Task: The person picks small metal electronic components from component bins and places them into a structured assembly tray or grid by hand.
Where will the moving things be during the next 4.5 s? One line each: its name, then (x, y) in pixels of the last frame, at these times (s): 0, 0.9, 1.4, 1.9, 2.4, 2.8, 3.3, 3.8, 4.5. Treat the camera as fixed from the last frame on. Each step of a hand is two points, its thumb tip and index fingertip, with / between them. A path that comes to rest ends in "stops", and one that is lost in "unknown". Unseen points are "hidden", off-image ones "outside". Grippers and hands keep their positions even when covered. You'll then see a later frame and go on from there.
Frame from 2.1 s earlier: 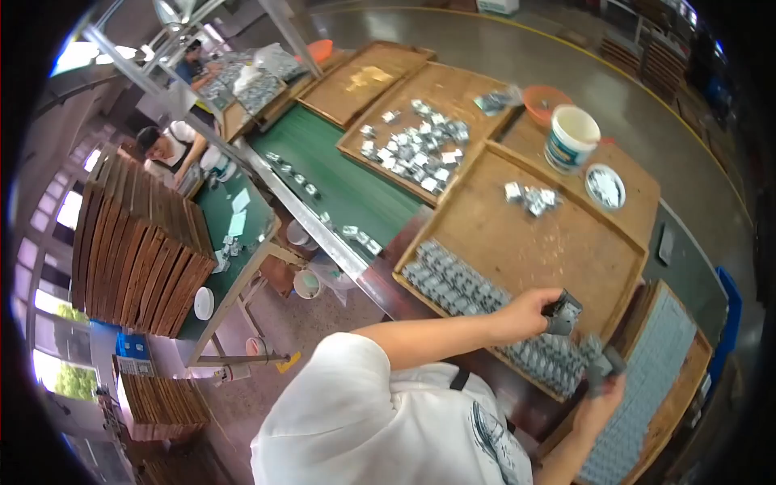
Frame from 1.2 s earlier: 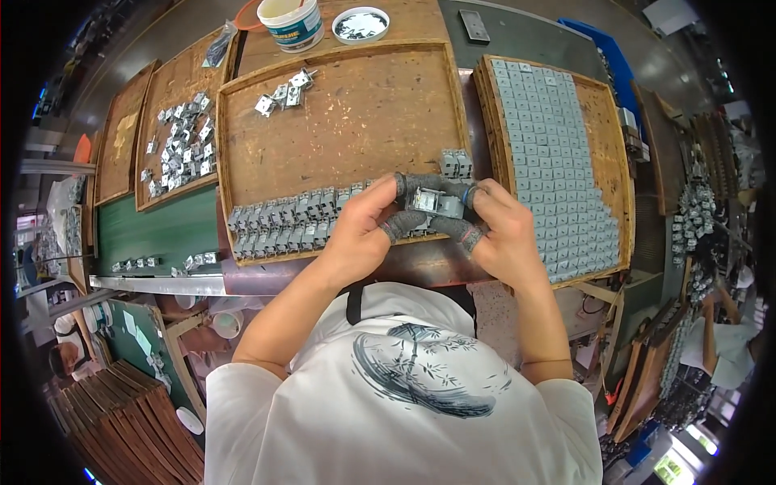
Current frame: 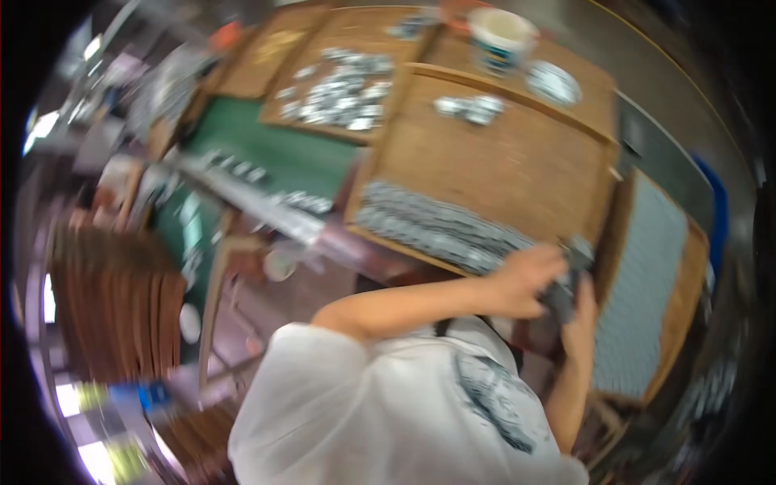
small metal switch body: (560, 281) (561, 239) stops
grey square cover: (565, 287) (568, 244) (568, 245) (568, 245) (568, 245) (568, 245) (568, 245) (568, 245) hidden
small metal switch body: (446, 105) (446, 105) (446, 105) (442, 110) (446, 136) (494, 197) (539, 260) (552, 282) (553, 224)
grey square cover: hidden hidden (666, 347) (606, 276) (571, 256) (551, 254) (547, 266) (553, 287) (553, 228)
left hand: (544, 302)/(556, 276) (550, 243)/(561, 228) (439, 120)/(443, 97) (429, 122)/(435, 107) (441, 143)/(450, 124) (490, 212)/(496, 189) (514, 272)/(537, 253) (531, 296)/(559, 256) (529, 226)/(548, 211)
right hand: (557, 290)/(565, 268) (656, 349)/(659, 347) (671, 341)/(671, 336) (606, 270)/(608, 261) (569, 251)/(570, 240) (542, 261)/(554, 249) (546, 284)/(553, 272) (530, 298)/(538, 282) (666, 359)/(666, 359)

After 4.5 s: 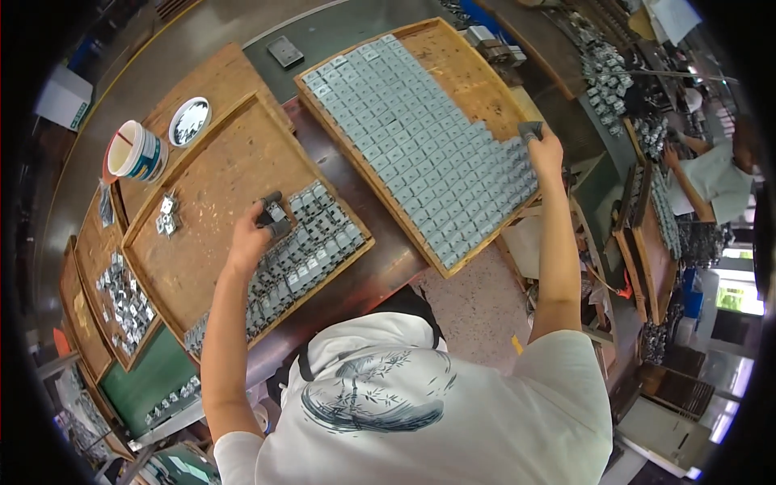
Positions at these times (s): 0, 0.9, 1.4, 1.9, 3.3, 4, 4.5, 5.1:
small metal switch body: hidden hidden (202, 395) (192, 367) (261, 305) (259, 247) (270, 220) (281, 224)
grey square cover: hidden (508, 120) (322, 201) (222, 343) (269, 307) (262, 251) (272, 224) (282, 228)
left hand: (278, 229)/(280, 198) (185, 367)/(178, 365) (209, 386)/(200, 392) (213, 360)/(193, 348) (286, 313)/(251, 279) (261, 259)/(254, 221) (278, 235)/(276, 201) (194, 370)/(182, 363)
right hand: (523, 128)/(526, 127) (507, 118)/(502, 112) (321, 193)/(316, 181) (245, 336)/(231, 316) (291, 314)/(290, 293) (398, 190)/(402, 191) (506, 132)/(508, 126) (503, 101)/(503, 93)

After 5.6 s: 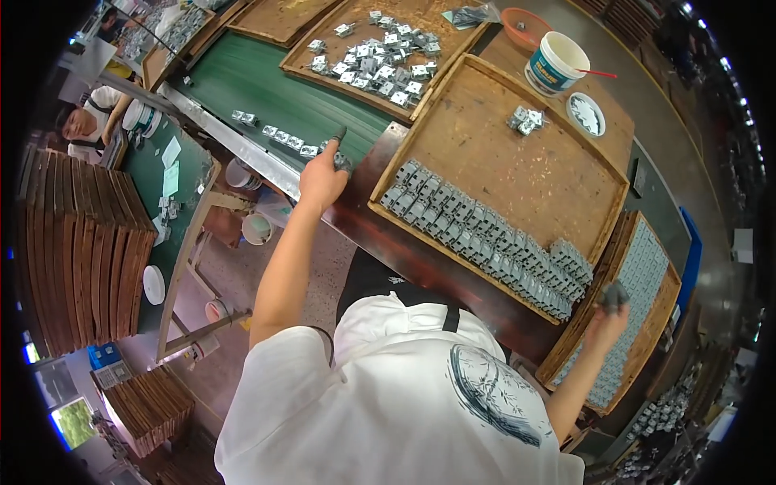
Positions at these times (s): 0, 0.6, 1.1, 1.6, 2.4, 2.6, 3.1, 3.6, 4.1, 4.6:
small metal switch body: (338, 160) (479, 215) (509, 244) (526, 258) (537, 267) (540, 276) (542, 288) (559, 303) (549, 227) (594, 284)
grey square cover: (614, 297) (510, 242) (518, 251) (534, 265) (542, 276) (543, 282) (542, 294) (559, 307) (548, 230) (593, 288)
left hand: (339, 167)/(339, 138) (470, 232)/(474, 198) (494, 260)/(512, 231) (504, 277)/(532, 237) (522, 278)/(544, 254) (513, 294)/(542, 262) (530, 309)/(555, 273) (545, 326)/(576, 287) (549, 245)/(559, 216) (588, 305)/(599, 261)
right hand: (614, 295)/(617, 282) (499, 253)/(520, 233) (520, 264)/(530, 255) (528, 281)/(540, 272) (534, 285)/(547, 280) (535, 293)/(547, 285) (526, 302)/(530, 291) (541, 314)/(547, 309) (598, 312)/(594, 315) (572, 294)/(577, 296)

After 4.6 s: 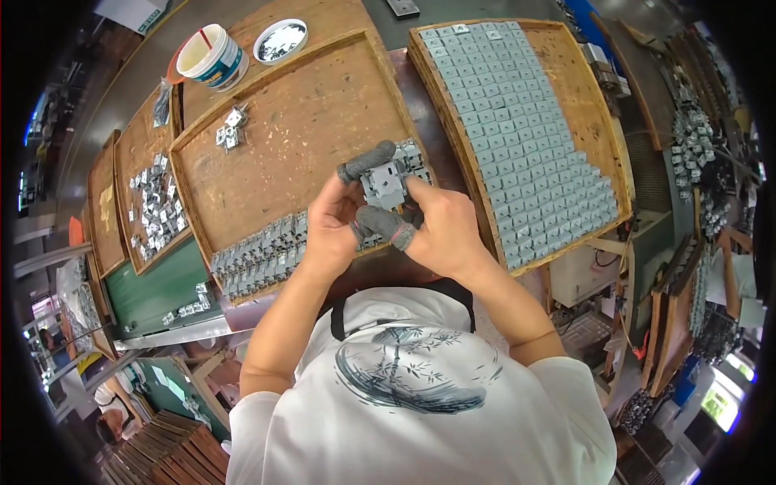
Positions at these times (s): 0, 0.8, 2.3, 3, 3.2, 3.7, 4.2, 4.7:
small metal switch body: (384, 186) (340, 240) (333, 187) hidden hidden hidden hidden hidden
grey square cover: (388, 190) (347, 243) (336, 190) hidden hidden hidden hidden hidden
bunch of metal switch bodies: hidden hidden (193, 309) (183, 270) (154, 223) hidden hidden hidden
bunch of metal switch bodies: hidden hidden (175, 318) (175, 318) (175, 318) (171, 320) (174, 267) (136, 207)
grey square cover: hidden hidden (546, 143) (386, 175) (378, 171) (354, 177) (350, 204) (363, 207)
left hand: (390, 220)/(374, 153) (363, 265)/(347, 208) (222, 252)/(207, 242) (201, 253)/(189, 250) (175, 209)/(161, 204) (196, 282)/(170, 287) (188, 255)/(178, 254) (149, 199)/(143, 193)
right hand: (373, 222)/(400, 204) (346, 261)/(351, 250) (544, 143)/(542, 125) (374, 174)/(372, 160) (367, 173)/(365, 157) (348, 178)/(347, 164) (340, 207)/(339, 194) (352, 209)/(350, 197)

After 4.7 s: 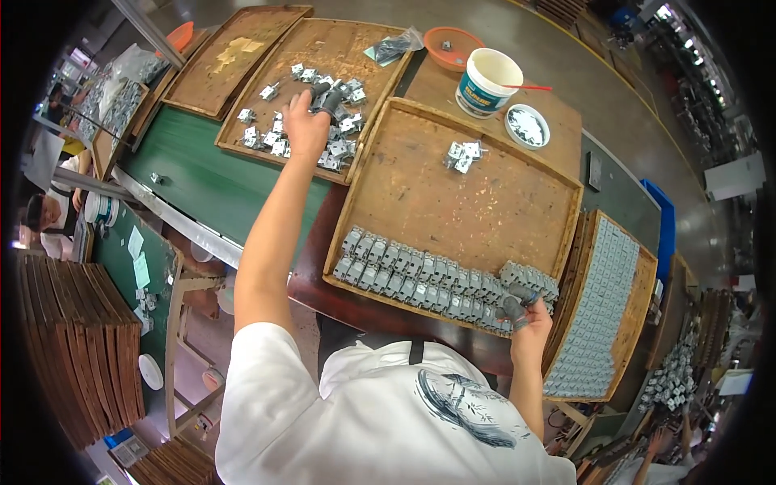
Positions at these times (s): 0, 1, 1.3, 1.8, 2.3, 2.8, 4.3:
small metal switch body: hidden (427, 283) (421, 289) (452, 287) (472, 314) (491, 317) (500, 268)
grey square cover: (518, 304) (467, 296) (444, 296) (460, 291) (477, 317) (495, 320) (497, 271)
left hand: (321, 107)/(319, 94) (426, 299)/(434, 272) (411, 309)/(421, 286) (431, 324)/(434, 289) (458, 349)/(465, 321) (475, 345)/(493, 314) (469, 199)/(462, 181)
right hand: (510, 300)/(512, 290) (464, 310)/(474, 289) (452, 313)/(464, 298) (447, 308)/(457, 304) (458, 333)/(460, 332) (484, 335)/(482, 329) (605, 355)/(611, 352)

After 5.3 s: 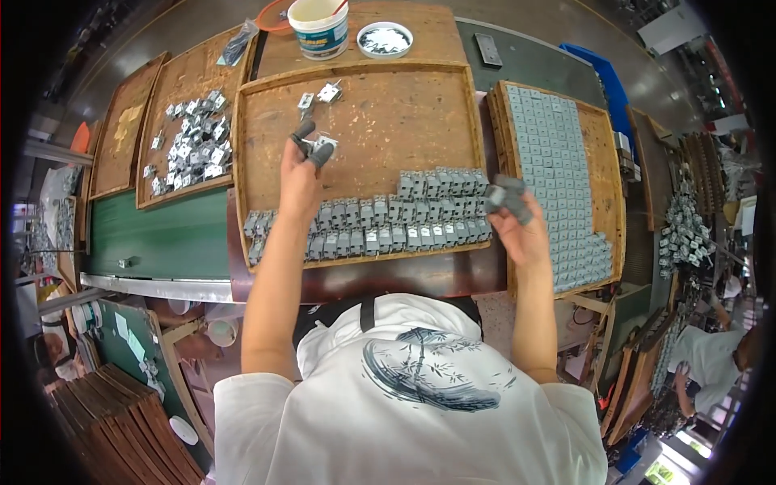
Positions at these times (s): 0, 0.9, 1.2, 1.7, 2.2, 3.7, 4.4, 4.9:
small metal switch body: (323, 147) (344, 226) (354, 228) (385, 230) (393, 227) (392, 184) stops
grey square cover: (498, 198) (384, 223) (385, 226) (401, 231) (404, 232) (393, 189) stops
small metal switch body: (306, 102) (306, 102) (306, 102) (306, 102) (306, 102) (306, 102) (311, 102) (387, 201)
grey square cover: hidden hidden hidden hidden hidden hidden (591, 202) (438, 193)
left hand: (325, 152)/(319, 133) (354, 236)/(351, 207) (359, 241)/(356, 211) (388, 243)/(387, 215) (387, 253)/(387, 202) (383, 187)/(392, 163) (307, 116)/(302, 107) (394, 216)/(393, 198)
right hand: (514, 191)/(503, 179) (395, 216)/(395, 201) (403, 241)/(409, 217) (417, 242)/(422, 228) (414, 245)/(419, 230) (601, 230)/(605, 229) (597, 204)/(595, 184) (461, 190)/(445, 170)

